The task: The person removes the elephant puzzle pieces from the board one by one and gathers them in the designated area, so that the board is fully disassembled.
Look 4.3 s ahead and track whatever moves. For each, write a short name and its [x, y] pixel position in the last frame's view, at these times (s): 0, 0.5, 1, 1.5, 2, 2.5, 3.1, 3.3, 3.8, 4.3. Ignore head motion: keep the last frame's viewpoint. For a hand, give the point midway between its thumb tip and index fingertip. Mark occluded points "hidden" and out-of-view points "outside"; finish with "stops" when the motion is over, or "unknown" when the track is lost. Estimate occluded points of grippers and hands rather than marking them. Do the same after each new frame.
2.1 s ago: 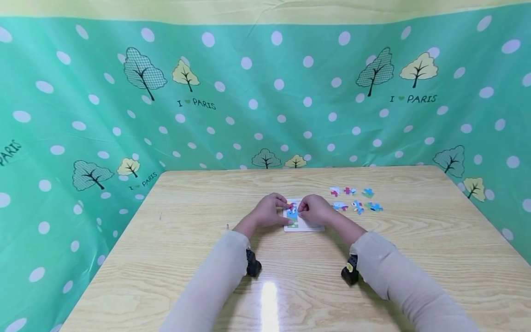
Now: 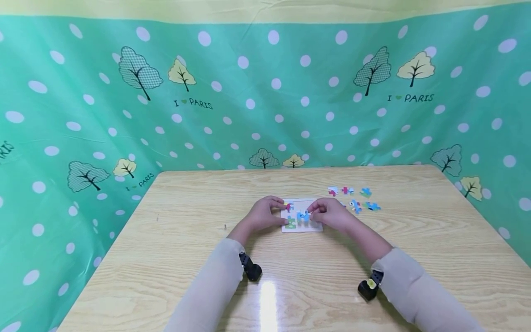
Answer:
blue puzzle piece: [304, 217] [314, 219] [326, 220] [337, 220] [343, 220] [342, 223] [340, 226] [340, 226] [340, 226] hidden
right hand: [307, 216] [316, 217] [329, 219] [341, 218] [348, 221] [344, 224] [341, 218] [335, 217] [318, 215] [303, 216]

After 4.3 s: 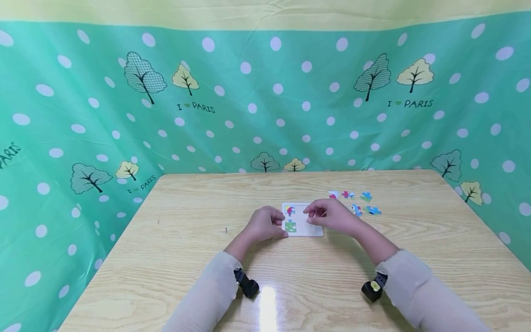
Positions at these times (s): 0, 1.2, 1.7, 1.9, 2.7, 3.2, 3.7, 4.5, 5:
green puzzle piece: [290, 226] [290, 226] [290, 226] [291, 225] [292, 225] [294, 223] [300, 220] [320, 217] [328, 216]
right hand: [304, 219] [290, 227] [290, 227] [290, 228] [292, 224] [294, 222] [301, 220] [322, 216] [331, 216]

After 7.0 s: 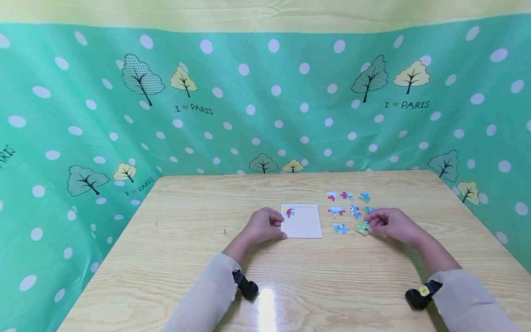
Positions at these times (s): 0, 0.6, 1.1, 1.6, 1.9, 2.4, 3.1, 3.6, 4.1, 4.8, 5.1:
right hand: [365, 228] [365, 228] [364, 220] [356, 217] [348, 216] [329, 213] [303, 210] [294, 215] [293, 217] [292, 217] [296, 215]

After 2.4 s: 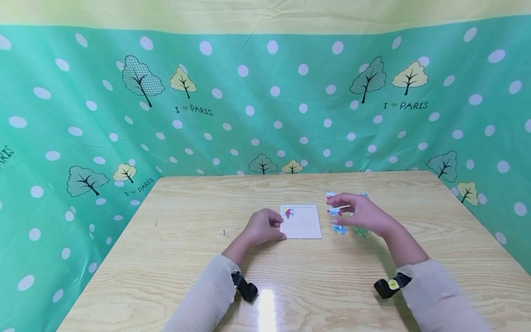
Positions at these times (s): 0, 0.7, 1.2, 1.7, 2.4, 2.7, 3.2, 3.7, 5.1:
red and yellow puzzle piece: [289, 213] [289, 213] [289, 213] [288, 214] [289, 213] [294, 212] [300, 210] [306, 210] [343, 214]
right hand: [328, 213] [302, 211] [293, 216] [292, 217] [291, 217] [295, 216] [302, 213] [309, 213] [347, 219]

